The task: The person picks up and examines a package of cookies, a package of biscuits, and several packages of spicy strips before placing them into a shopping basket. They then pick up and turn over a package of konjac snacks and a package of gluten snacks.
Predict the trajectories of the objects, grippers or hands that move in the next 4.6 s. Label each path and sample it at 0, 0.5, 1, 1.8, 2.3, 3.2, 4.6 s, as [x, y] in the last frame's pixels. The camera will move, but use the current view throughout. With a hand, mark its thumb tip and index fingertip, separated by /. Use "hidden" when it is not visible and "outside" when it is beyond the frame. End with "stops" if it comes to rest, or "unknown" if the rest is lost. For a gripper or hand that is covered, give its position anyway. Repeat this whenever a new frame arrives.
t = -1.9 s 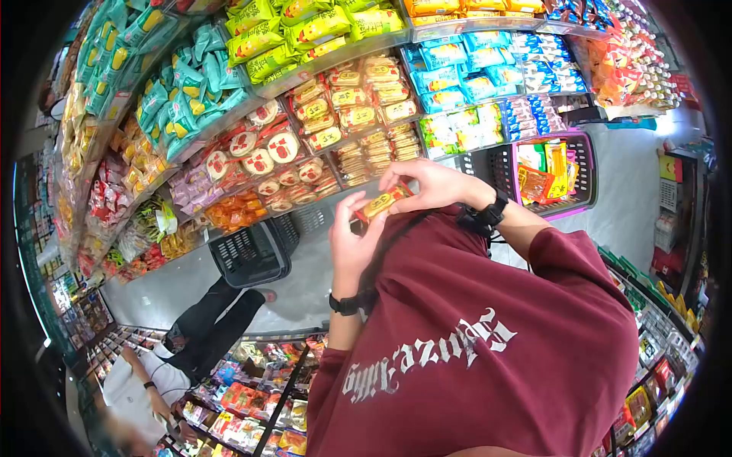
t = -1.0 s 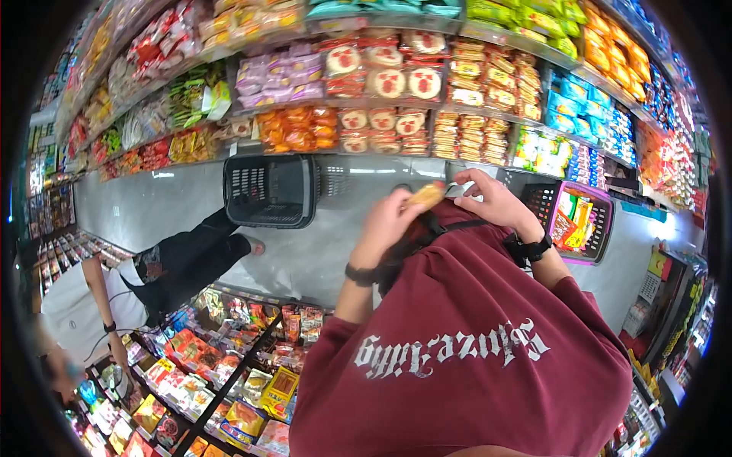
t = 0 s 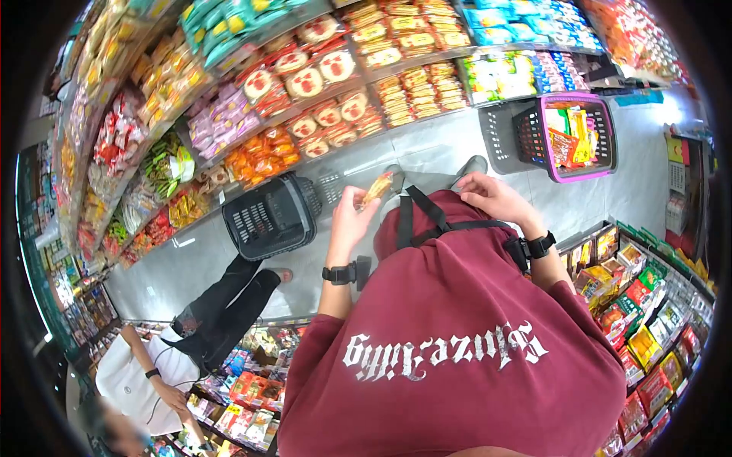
small red and gold biscuit packet: [377, 189] [546, 181] [560, 173] [418, 114] hidden hidden hidden
left hand: [376, 200]/[362, 197] [543, 196]/[539, 177] [563, 190]/[559, 167] [413, 122]/[412, 108] [403, 102]/[395, 89] [473, 182]/[467, 176] [566, 145]/[562, 144]
right hand: [466, 197]/[463, 188] [550, 193]/[545, 175] [564, 185]/[561, 170] [533, 121]/[531, 112] [531, 147]/[529, 146] [586, 243]/[583, 240] [533, 291]/[527, 292]

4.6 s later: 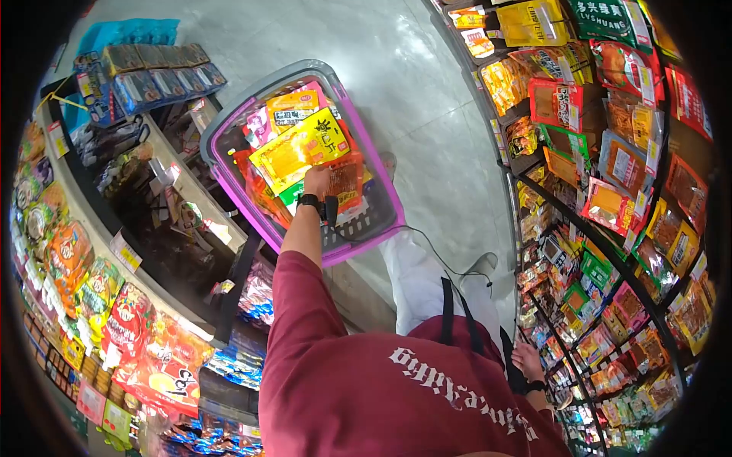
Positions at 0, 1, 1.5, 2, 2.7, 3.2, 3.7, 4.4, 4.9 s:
orange spicy strip package: [341, 183] [353, 232] [534, 354] [541, 367] [604, 336] [654, 304] hidden hidden hidden
left hand: [327, 170]/[326, 170] [356, 236]/[354, 246] [525, 378]/[524, 364] [519, 394]/[527, 384] [547, 352]/[549, 339] [600, 310]/[621, 287] unknown
right hand: [521, 344]/[519, 344] [507, 339]/[506, 334] [519, 378]/[525, 363] [535, 394]/[544, 383] [604, 373]/[615, 359] [662, 341]/[669, 326] unknown

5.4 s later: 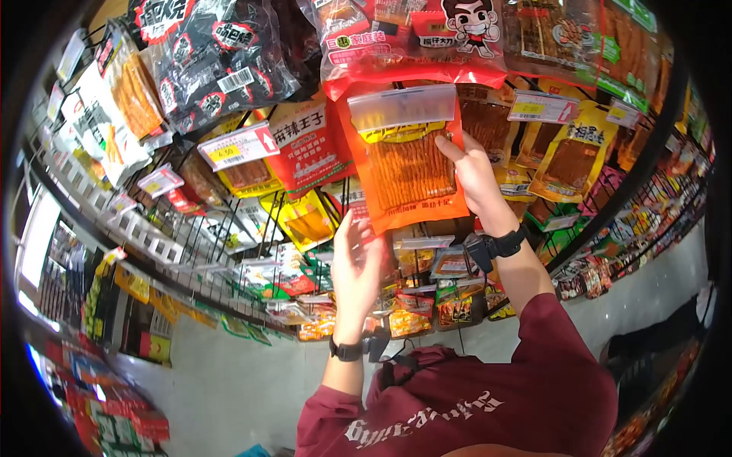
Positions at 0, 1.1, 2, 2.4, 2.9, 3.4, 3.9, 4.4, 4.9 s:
orange spicy strip package: [409, 158] hidden hidden hidden hidden hidden [396, 133] stops
yellow spicy slice package: outside outside outside outside outside [355, 456] outside [391, 445] [539, 389]
left hand: [380, 243]/[352, 214] outside outside outside outside outside outside outside [528, 446]/[525, 439]
right hand: [441, 138]/[433, 125] [473, 386]/[472, 383] [505, 410]/[502, 410] [518, 407]/[516, 405] [524, 440]/[524, 438] [538, 452]/[541, 446] [518, 450]/[519, 446] [493, 441]/[490, 431] [550, 408]/[545, 401]

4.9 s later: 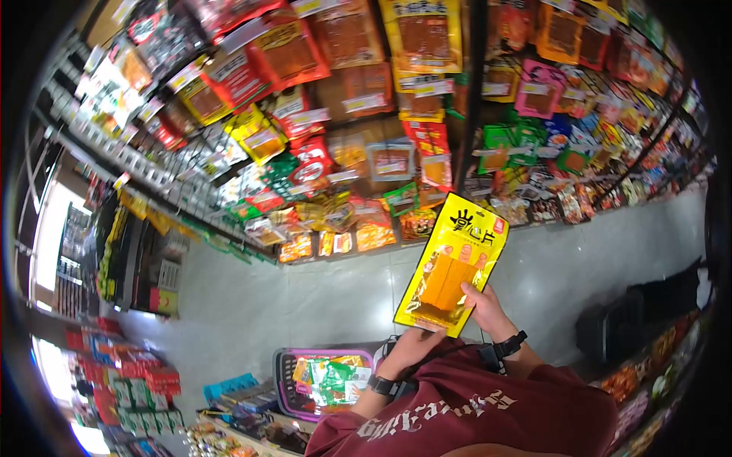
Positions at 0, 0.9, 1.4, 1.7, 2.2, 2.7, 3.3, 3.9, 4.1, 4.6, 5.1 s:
yellow spicy slice package: [453, 265] [334, 255] [280, 238] [254, 209] [248, 186] [249, 183] [254, 181] [239, 182] [241, 174] [260, 134] [260, 134]
left hand: [442, 333]/[441, 324] [334, 281]/[331, 274] [279, 260]/[279, 259] [253, 227]/[254, 227] [244, 204]/[243, 200] [242, 197]/[242, 194] [244, 193]/[245, 188] [229, 201]/[232, 194] [232, 188]/[235, 185] [242, 179]/[242, 169] [268, 263]/[269, 264]
right hand: [463, 286]/[459, 278] [345, 265]/[344, 258] [287, 234]/[287, 231] [260, 202]/[260, 202] [253, 184]/[255, 183] [249, 179]/[251, 176] [267, 215]/[274, 209] [282, 263]/[286, 261] [281, 271]/[286, 268] [270, 304]/[276, 302] [259, 372]/[258, 369]

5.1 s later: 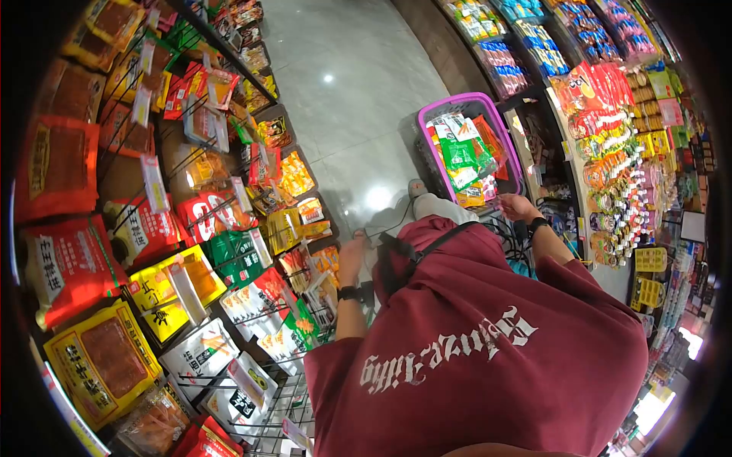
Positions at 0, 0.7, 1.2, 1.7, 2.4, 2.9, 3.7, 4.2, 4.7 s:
green and white konjac snack pouch: [456, 149] [456, 149] [472, 112] [465, 99] [462, 107] [405, 340] [354, 314] [335, 49] outside
left hand: [359, 246]/[359, 247] [421, 305]/[416, 313] [419, 325]/[417, 337] [424, 322]/[426, 327] [420, 218]/[406, 219] [391, 271]/[388, 265] [372, 261]/[375, 255] [339, 111]/[335, 110] [335, 31]/[338, 33]
right hand: [501, 195]/[498, 201] [481, 162]/[481, 165] [471, 167]/[471, 167] [464, 157]/[466, 154] [444, 167]/[426, 167] [433, 262]/[417, 254] [375, 239]/[360, 230] [375, 107]/[358, 101] [358, 25]/[355, 30]

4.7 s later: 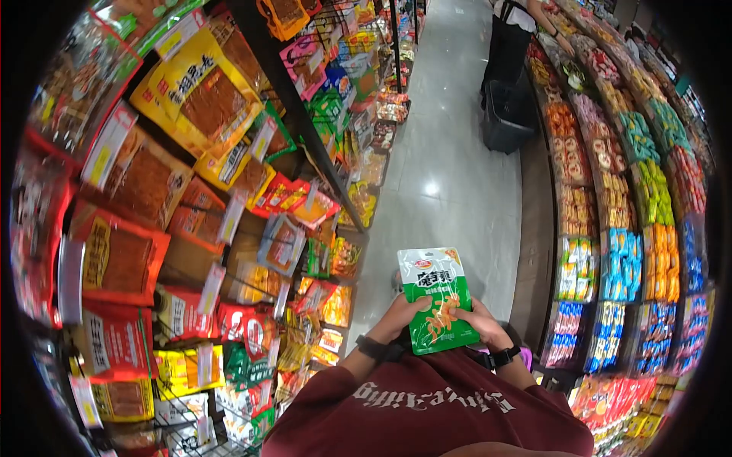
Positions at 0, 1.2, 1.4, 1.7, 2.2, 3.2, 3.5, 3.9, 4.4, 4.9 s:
green and white konjac snack pouch: [438, 299] [420, 142] [433, 143] [470, 164] [492, 175] [507, 97] [493, 84] [469, 55] [454, 52] [474, 70]
left hand: [429, 299]/[433, 292] [419, 152]/[413, 153] [438, 153]/[431, 154] [478, 175]/[472, 175] [502, 183]/[497, 183] [512, 100]/[506, 101] [498, 84]/[493, 85] [476, 54]/[470, 56] [463, 50]/[456, 53] [481, 69]/[480, 75]
right hand: [451, 309]/[449, 299] [430, 132]/[422, 140] [448, 137]/[439, 145] [489, 151]/[480, 157] [514, 155]/[507, 162] [517, 93]/[510, 94] [506, 80]/[501, 81] [481, 49]/[477, 52] [465, 48]/[462, 53] [478, 63]/[475, 69]

